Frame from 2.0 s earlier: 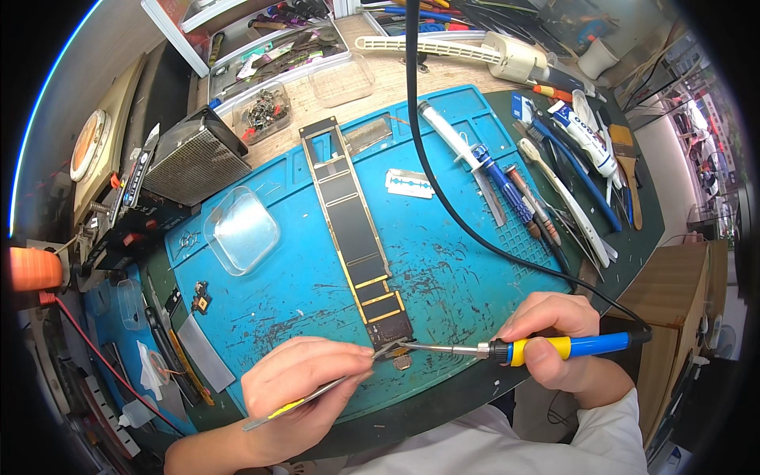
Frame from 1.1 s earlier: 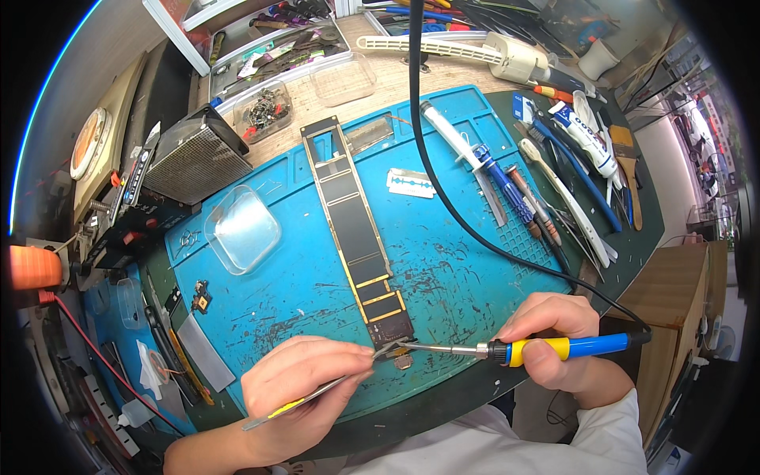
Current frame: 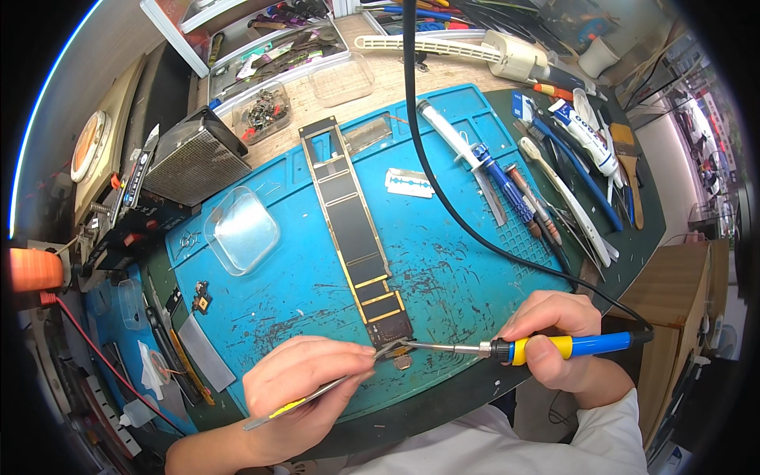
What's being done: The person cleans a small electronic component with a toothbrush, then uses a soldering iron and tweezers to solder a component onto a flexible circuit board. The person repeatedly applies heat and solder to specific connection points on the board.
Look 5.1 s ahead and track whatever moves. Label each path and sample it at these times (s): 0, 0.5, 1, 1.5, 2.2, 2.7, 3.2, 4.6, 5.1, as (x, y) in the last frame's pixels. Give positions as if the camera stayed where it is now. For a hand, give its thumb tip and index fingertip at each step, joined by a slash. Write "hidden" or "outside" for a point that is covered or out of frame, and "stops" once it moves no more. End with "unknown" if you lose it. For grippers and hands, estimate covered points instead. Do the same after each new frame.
blue and yellow soldering iron: (524, 350) (526, 349) (535, 342) (548, 312) (576, 275) (657, 231) (631, 265) (446, 339) (445, 341)
metal tweezers with yellow label: (324, 388) (324, 389) (319, 383) (260, 371) (354, 228) (364, 330) (224, 295) (269, 397) (269, 399)
long black circuit board with gold trim: (354, 235) (354, 235) (354, 235) (354, 235) (343, 222) (419, 301) (398, 328) stops
left hand: (361, 371)/(365, 360) (360, 369)/(365, 359) (356, 367)/(358, 356) (311, 320)/(304, 306) (351, 250)/(295, 229) (347, 340)/(355, 293) (261, 316)/(271, 290) (299, 375)/(294, 370) (303, 376)/(294, 371)
right hand: (517, 352)/(504, 335) (519, 347)/(507, 334) (538, 330)/(520, 325) (561, 292)/(537, 291) (588, 261)/(566, 254) (673, 222)/(654, 207) (665, 239)/(613, 225) (438, 334)/(427, 323) (436, 339)/(426, 325)

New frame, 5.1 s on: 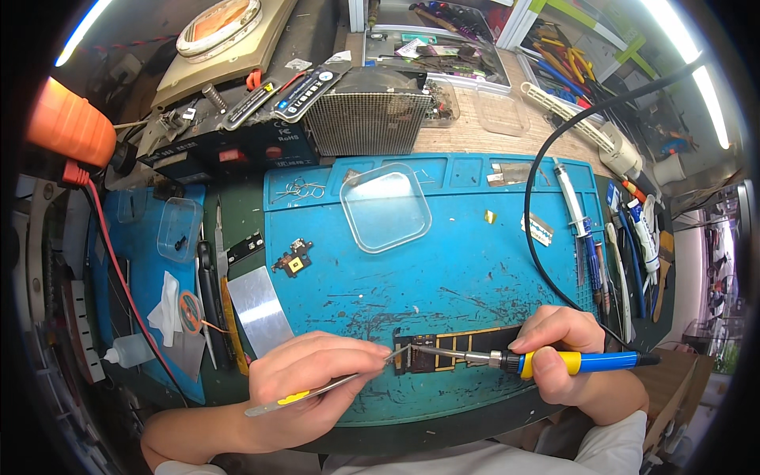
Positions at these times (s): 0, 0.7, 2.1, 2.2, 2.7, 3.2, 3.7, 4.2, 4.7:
blue and yellow soldering iron: (528, 365) (526, 366) hidden (524, 370) (524, 370) (526, 370) (507, 421) (489, 417) (482, 422)

